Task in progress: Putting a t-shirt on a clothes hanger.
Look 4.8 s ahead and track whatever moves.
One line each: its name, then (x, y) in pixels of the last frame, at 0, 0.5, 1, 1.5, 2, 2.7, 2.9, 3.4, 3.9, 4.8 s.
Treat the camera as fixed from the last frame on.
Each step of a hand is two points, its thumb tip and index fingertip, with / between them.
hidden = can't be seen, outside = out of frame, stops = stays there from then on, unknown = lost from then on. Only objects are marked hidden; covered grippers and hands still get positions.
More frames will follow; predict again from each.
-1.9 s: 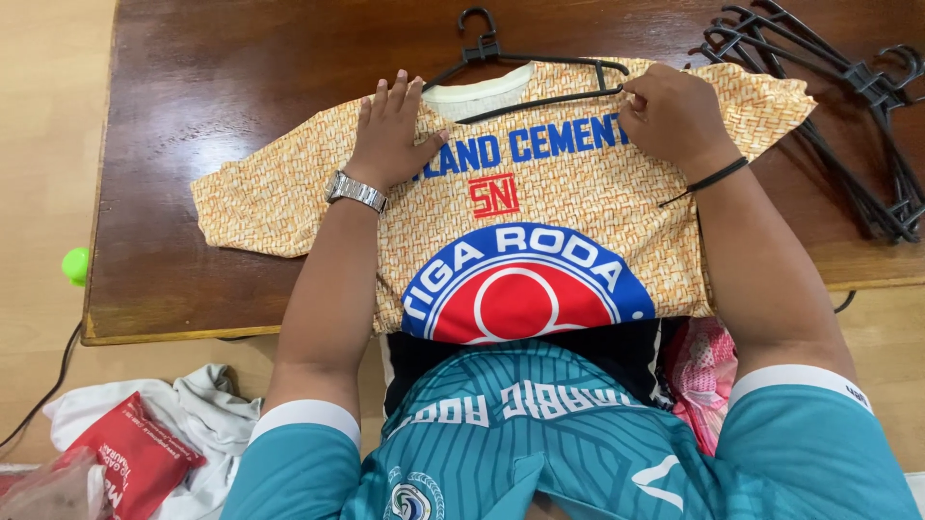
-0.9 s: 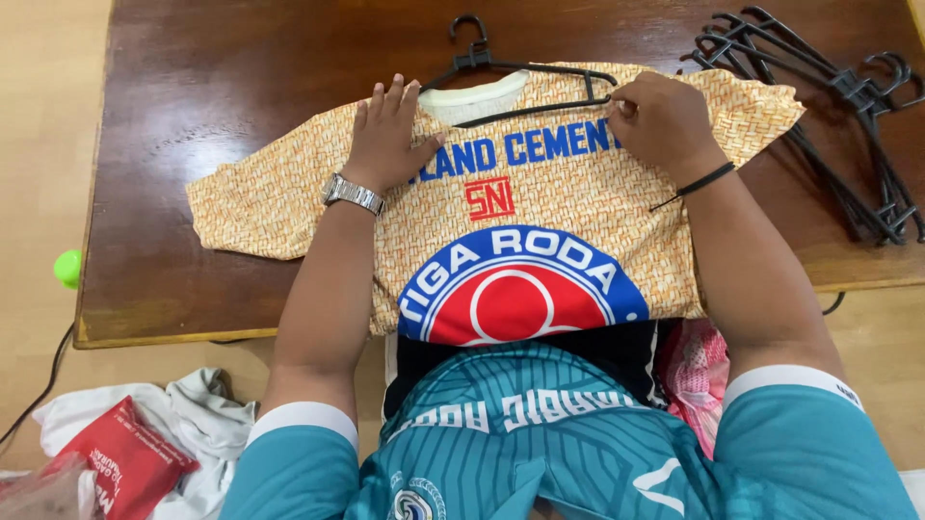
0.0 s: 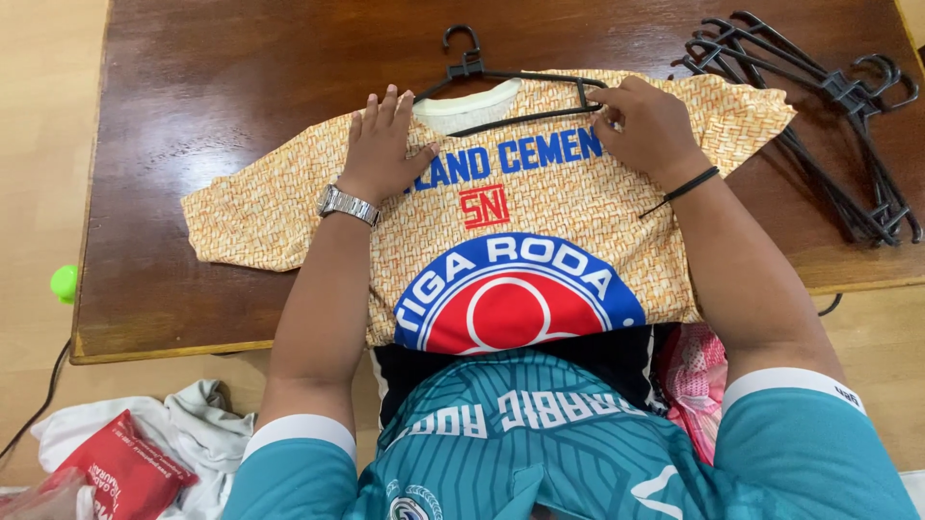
black plastic clothes hanger: (474, 87) (474, 88) (474, 88) (475, 88) (474, 87) (475, 88) (476, 88) (482, 80) (496, 105) (495, 131)
left hand: (436, 144)/(409, 92) (437, 145)/(410, 94) (438, 144)/(410, 94) (437, 144)/(411, 94) (438, 145)/(409, 93) (434, 143)/(406, 83) (435, 143)/(408, 84) (436, 143)/(426, 75) (434, 126)/(432, 105) (448, 133)/(440, 109)
right hand: (596, 116)/(590, 98) (595, 120)/(590, 94) (596, 118)/(587, 77) (592, 119)/(585, 93) (591, 119)/(589, 90) (583, 114)/(596, 116) (584, 115)/(593, 107) (595, 109)/(605, 88) (608, 107)/(606, 96) (597, 114)/(610, 110)

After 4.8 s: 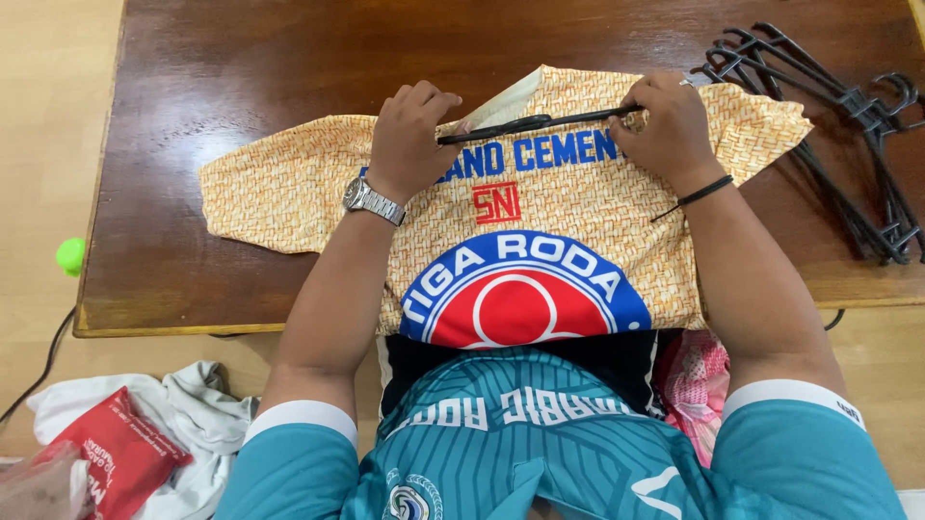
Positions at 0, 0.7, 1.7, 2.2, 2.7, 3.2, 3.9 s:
black plastic clothes hanger: (510, 127) (511, 129) (507, 131) (512, 132) (520, 147) stops
left hand: (464, 126)/(458, 101) (466, 125)/(460, 102) (468, 127)/(460, 105) (467, 133)/(463, 107) (476, 146)/(471, 125) stops
right hand: (613, 116)/(626, 113) (606, 114)/(622, 116) (617, 110)/(620, 110) (613, 117)/(617, 114) (617, 113)/(634, 127) stops

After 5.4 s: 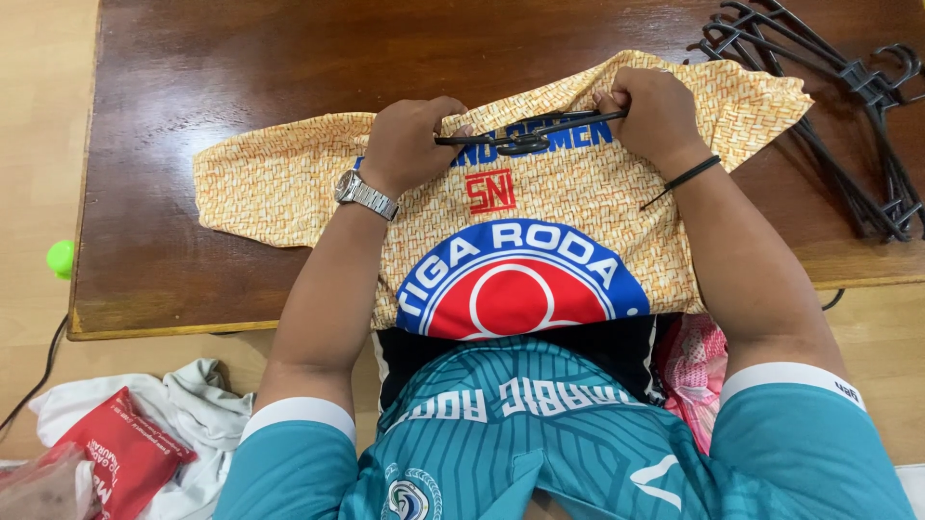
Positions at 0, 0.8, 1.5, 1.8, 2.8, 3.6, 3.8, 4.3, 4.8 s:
black plastic clothes hanger: (513, 136) (515, 136) (518, 137) (518, 137) (519, 139) (507, 106) (509, 107) (517, 106) (518, 105)
left hand: (468, 129)/(462, 110) (470, 134)/(463, 112) (467, 141)/(464, 113) (466, 140)/(464, 113) (466, 138)/(464, 117) (449, 116)/(413, 56) (457, 95)/(425, 94) (449, 89)/(428, 86) (444, 90)/(433, 92)

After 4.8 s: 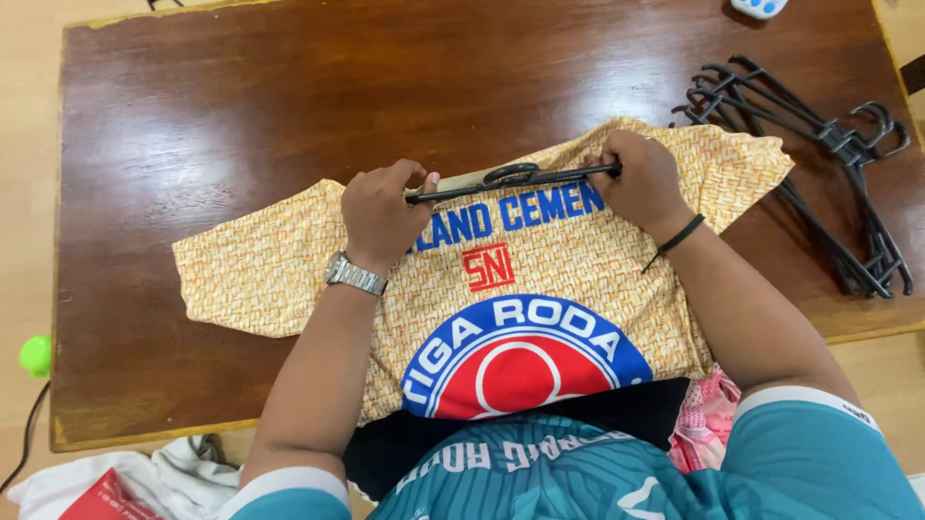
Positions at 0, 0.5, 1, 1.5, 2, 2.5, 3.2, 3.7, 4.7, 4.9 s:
black plastic clothes hanger: (509, 182) (511, 188) (491, 166) (489, 179) (491, 193) (486, 186) (466, 184) (464, 180) (458, 177) (447, 170)
left hand: (436, 178)/(424, 181) (440, 188)/(434, 191) (454, 154)/(439, 166) (486, 191)/(462, 172) (471, 187)/(460, 179) (463, 177)/(453, 174) (432, 169)/(436, 152) (438, 186)/(397, 138) (437, 174)/(409, 160) (416, 162)/(393, 152)
right hand: (593, 163)/(612, 165) (596, 162)/(614, 166) (581, 170)/(596, 173) (575, 179)/(597, 178) (637, 146)/(608, 133) (590, 154)/(582, 138) (575, 172)/(567, 122) (567, 173)/(570, 129) (585, 146)/(591, 142) (633, 153)/(570, 168)

